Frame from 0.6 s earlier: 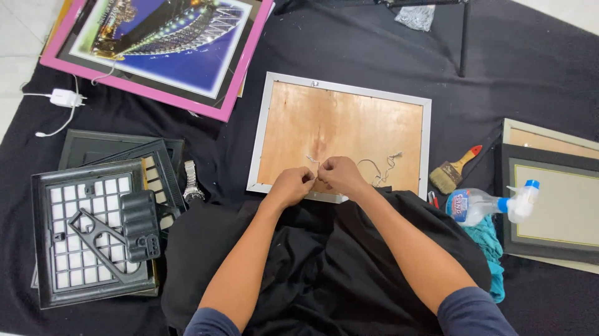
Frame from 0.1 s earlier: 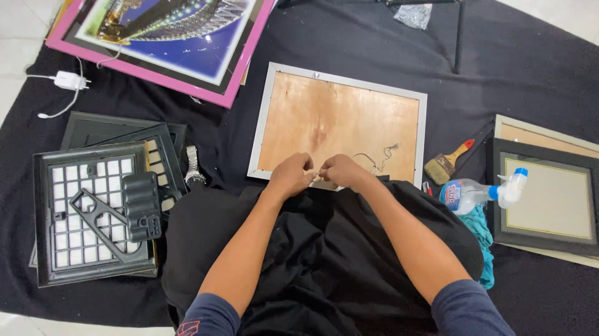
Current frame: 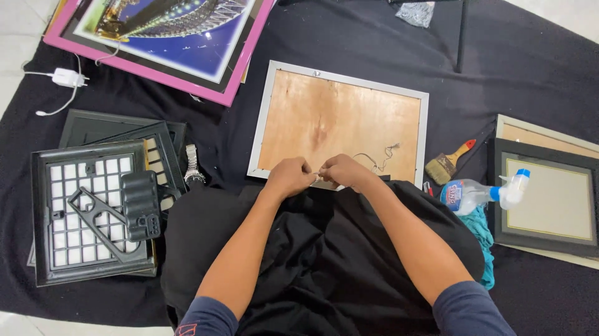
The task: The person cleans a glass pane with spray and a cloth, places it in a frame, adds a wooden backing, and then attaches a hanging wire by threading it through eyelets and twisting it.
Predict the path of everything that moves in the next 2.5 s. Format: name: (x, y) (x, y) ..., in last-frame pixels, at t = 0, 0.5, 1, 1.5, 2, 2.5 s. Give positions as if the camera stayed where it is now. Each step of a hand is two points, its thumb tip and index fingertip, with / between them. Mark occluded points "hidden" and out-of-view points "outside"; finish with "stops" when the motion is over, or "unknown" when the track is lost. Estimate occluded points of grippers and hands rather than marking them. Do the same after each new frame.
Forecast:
left hand: (312, 178)/(306, 176) (315, 174)/(305, 182) (323, 175)/(311, 183) (315, 180)/(305, 183) (321, 180)/(307, 182) (311, 158)/(308, 169)

